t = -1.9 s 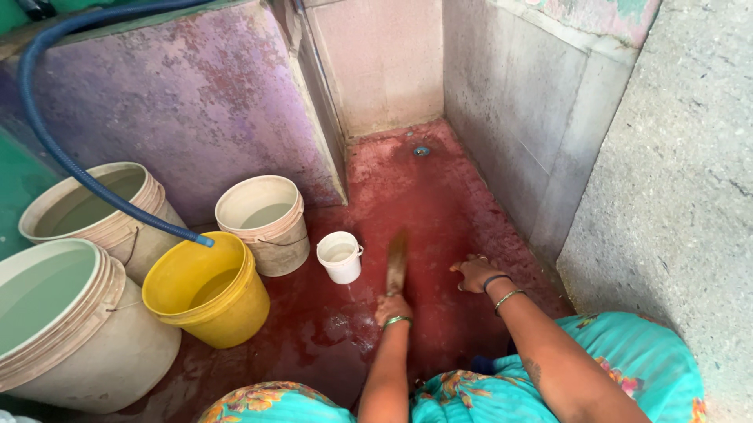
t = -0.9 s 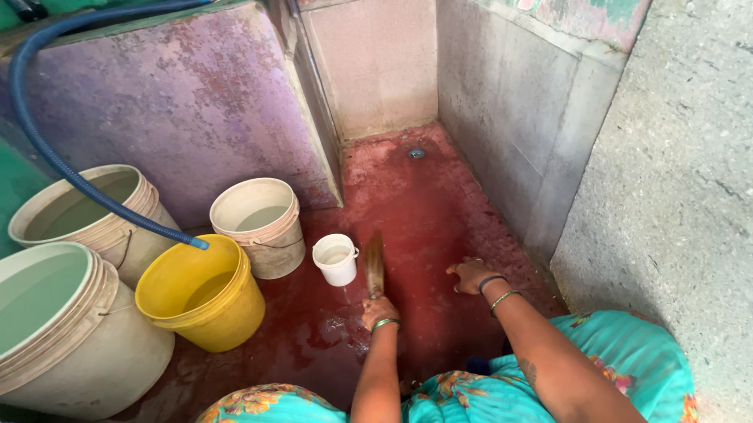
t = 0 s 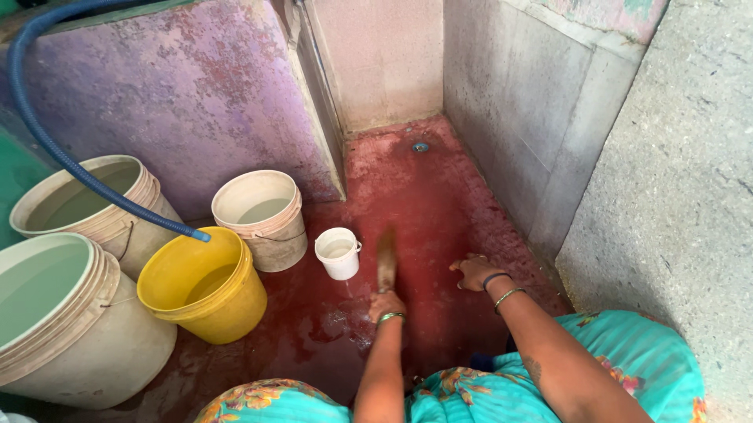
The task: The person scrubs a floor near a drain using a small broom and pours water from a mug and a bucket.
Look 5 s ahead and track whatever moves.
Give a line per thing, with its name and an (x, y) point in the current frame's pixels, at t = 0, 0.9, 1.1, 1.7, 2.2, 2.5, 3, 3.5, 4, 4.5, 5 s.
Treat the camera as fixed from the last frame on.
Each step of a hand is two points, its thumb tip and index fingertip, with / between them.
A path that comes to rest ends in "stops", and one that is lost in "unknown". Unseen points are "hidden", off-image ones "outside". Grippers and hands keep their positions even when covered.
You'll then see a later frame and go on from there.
small brown stick broom: (386, 262) (393, 261) (371, 260) (431, 255) (439, 259) (440, 255) (389, 248) (476, 210) (391, 265) (411, 203) (459, 185)
small white plastic mug: (338, 253) (338, 253) (338, 253) (338, 253) (338, 253) (338, 253) (338, 253) (338, 257) (366, 264) (389, 222) (399, 223)
left hand: (397, 295)/(382, 290) (398, 296)/(390, 297) (383, 290)/(373, 286) (424, 290)/(417, 285) (442, 293)/(427, 275) (444, 281)/(416, 272) (388, 275)/(380, 267) (342, 275)/(346, 257) (374, 247)/(377, 243) (401, 209)/(402, 205) (399, 199)/(396, 205)
right hand: (461, 288)/(453, 267) (463, 289)/(455, 270) (468, 291)/(460, 273) (475, 293)/(467, 274) (462, 283)/(465, 270) (453, 274)/(464, 267) (404, 300)/(394, 272) (468, 257)/(462, 253) (428, 267)/(421, 264) (436, 221)/(432, 218) (462, 224)/(459, 222)

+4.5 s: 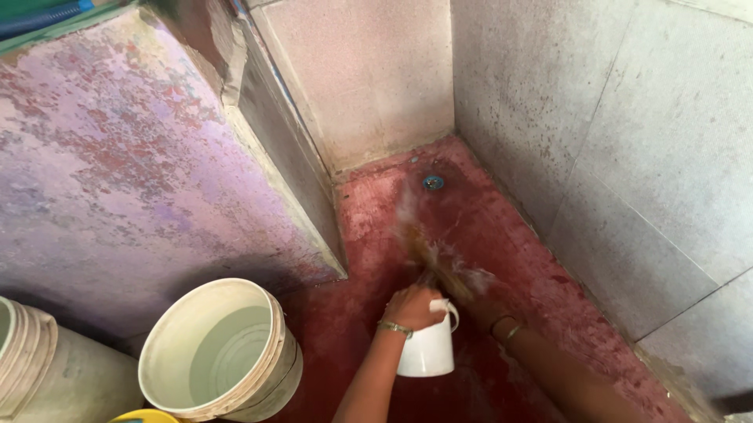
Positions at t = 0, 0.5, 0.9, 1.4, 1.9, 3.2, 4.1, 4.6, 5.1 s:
small brown stick broom: (440, 270) (508, 244) (356, 403) (498, 342) outside (489, 324) (480, 328) (483, 323) outside
small white plastic mug: (426, 341) (444, 345) (478, 318) outside outside (256, 317) (241, 334) (161, 313) outside
left hand: (442, 316)/(440, 303) (438, 301)/(431, 306) (432, 292)/(440, 295) (399, 398)/(392, 407) outside (234, 308)/(214, 312) (251, 345)/(243, 323) (168, 360)/(168, 338) outside/(358, 403)
right hand: (481, 298)/(473, 290) (522, 304)/(515, 297) (506, 328)/(497, 320) (517, 410)/(504, 398) outside (520, 397)/(494, 361) (522, 408)/(490, 372) (535, 399)/(517, 353) outside

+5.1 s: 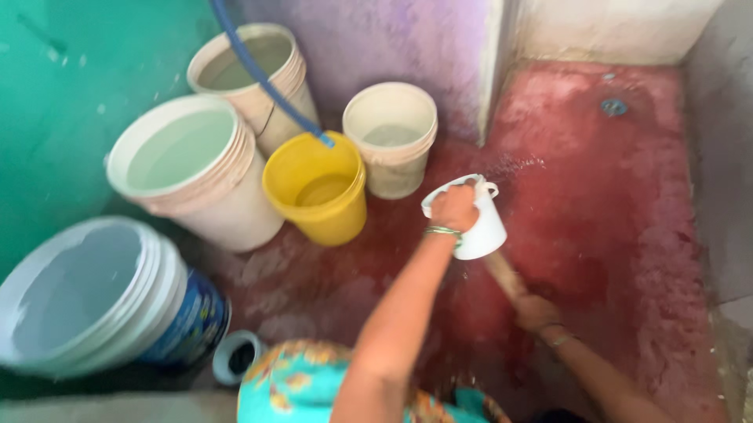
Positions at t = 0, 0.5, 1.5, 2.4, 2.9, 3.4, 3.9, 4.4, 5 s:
small brown stick broom: (504, 271) (470, 238) (470, 253) (643, 175) (578, 134) (654, 155) (646, 210) (752, 236) (493, 221)
small white plastic mug: (471, 220) (485, 325) (529, 311) (538, 190) (523, 205) (519, 205) (512, 256) (611, 298) (484, 298)
left hand: (469, 205)/(471, 185) (503, 302)/(509, 295) (517, 312)/(539, 321) (540, 198)/(562, 183) (526, 228)/(539, 214) (520, 228)/(531, 216) (534, 262)/(537, 250) (644, 300)/(654, 292) (499, 262)/(497, 261)
right hand: (522, 312)/(519, 303) (502, 318)/(506, 309) (528, 321)/(533, 301) (635, 207)/(652, 189) (591, 164)/(591, 149) (603, 212)/(607, 201) (652, 272)/(656, 248) outside (525, 300)/(527, 294)

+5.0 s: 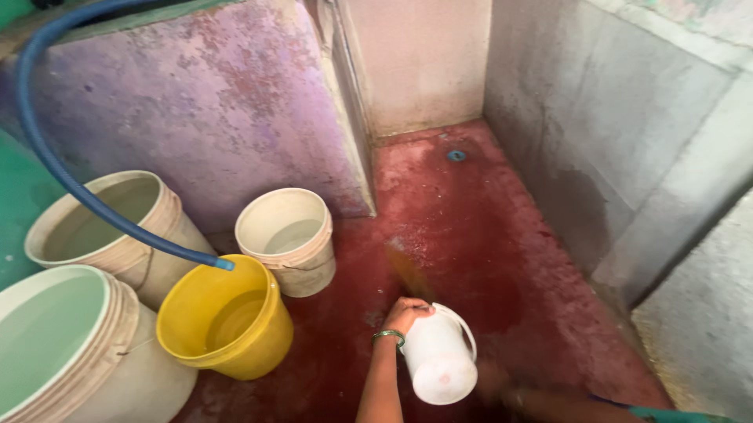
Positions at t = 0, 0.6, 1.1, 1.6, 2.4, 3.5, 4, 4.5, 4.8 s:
small brown stick broom: (414, 280) (454, 253) (513, 227) (437, 250) (431, 268) (400, 341) (568, 293) (395, 348) (486, 310)
small white plastic mug: (438, 356) (445, 285) (442, 313) (428, 304) (364, 329) (348, 396) stops
left hand: (435, 314)/(433, 314) (425, 269)/(427, 277) (454, 297)/(448, 299) (441, 301)/(437, 289) (391, 346)/(384, 324) (490, 351)/(476, 324) (500, 352)/(491, 315) (504, 367)/(481, 328) (498, 365)/(472, 324)
right hand: (472, 340)/(471, 334) (489, 282)/(486, 270) (489, 273)/(492, 254) (474, 292)/(466, 291) (452, 330)/(441, 317) (468, 411)/(458, 391) (540, 365)/(547, 346) (481, 403)/(475, 386) (500, 377)/(495, 359)

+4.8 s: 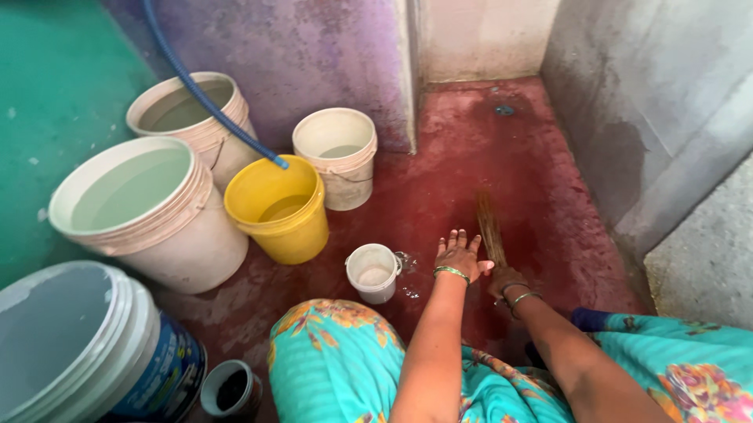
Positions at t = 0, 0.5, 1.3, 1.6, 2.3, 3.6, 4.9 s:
small brown stick broom: (491, 233) (409, 237) (425, 215) (468, 222) (468, 188) (487, 190) (437, 222)
left hand: (493, 265)/(477, 234) (487, 258)/(469, 227) (484, 256)/(467, 228) (486, 255)/(467, 227) (493, 230)/(477, 205) (522, 254)/(513, 228) (524, 239)/(512, 230)
right hand: (492, 286)/(491, 274) (458, 292)/(463, 283) (464, 281)/(471, 275) (481, 286)/(485, 276) (430, 244)/(434, 233) (489, 219)/(498, 217) (459, 251)/(463, 241)

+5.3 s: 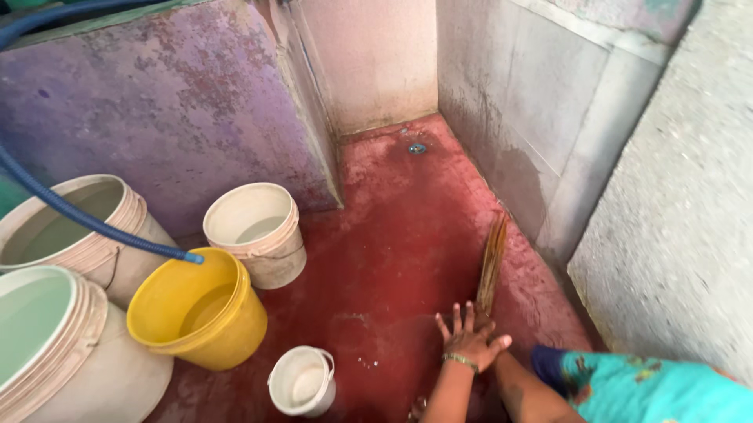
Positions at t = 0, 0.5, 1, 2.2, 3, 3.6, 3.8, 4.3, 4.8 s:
small brown stick broom: (491, 264) (462, 303) (394, 327) (433, 307) (396, 321) (384, 300) (369, 312) (491, 288) (418, 307)
left hand: (509, 340)/(492, 324) (523, 366)/(499, 344) (504, 357)/(481, 334) (478, 355)/(460, 342) (474, 351)/(457, 335) (450, 338)/(429, 316) (452, 346)/(431, 322) (450, 347)/(430, 324) (444, 348)/(423, 327)
right hand: (456, 335)/(459, 321) (465, 358)/(466, 343) (430, 354)/(429, 341) (459, 358)/(463, 343) (436, 359)/(447, 342) (447, 368)/(444, 361) (439, 355)/(445, 351) (472, 341)/(473, 322) (460, 357)/(453, 347)

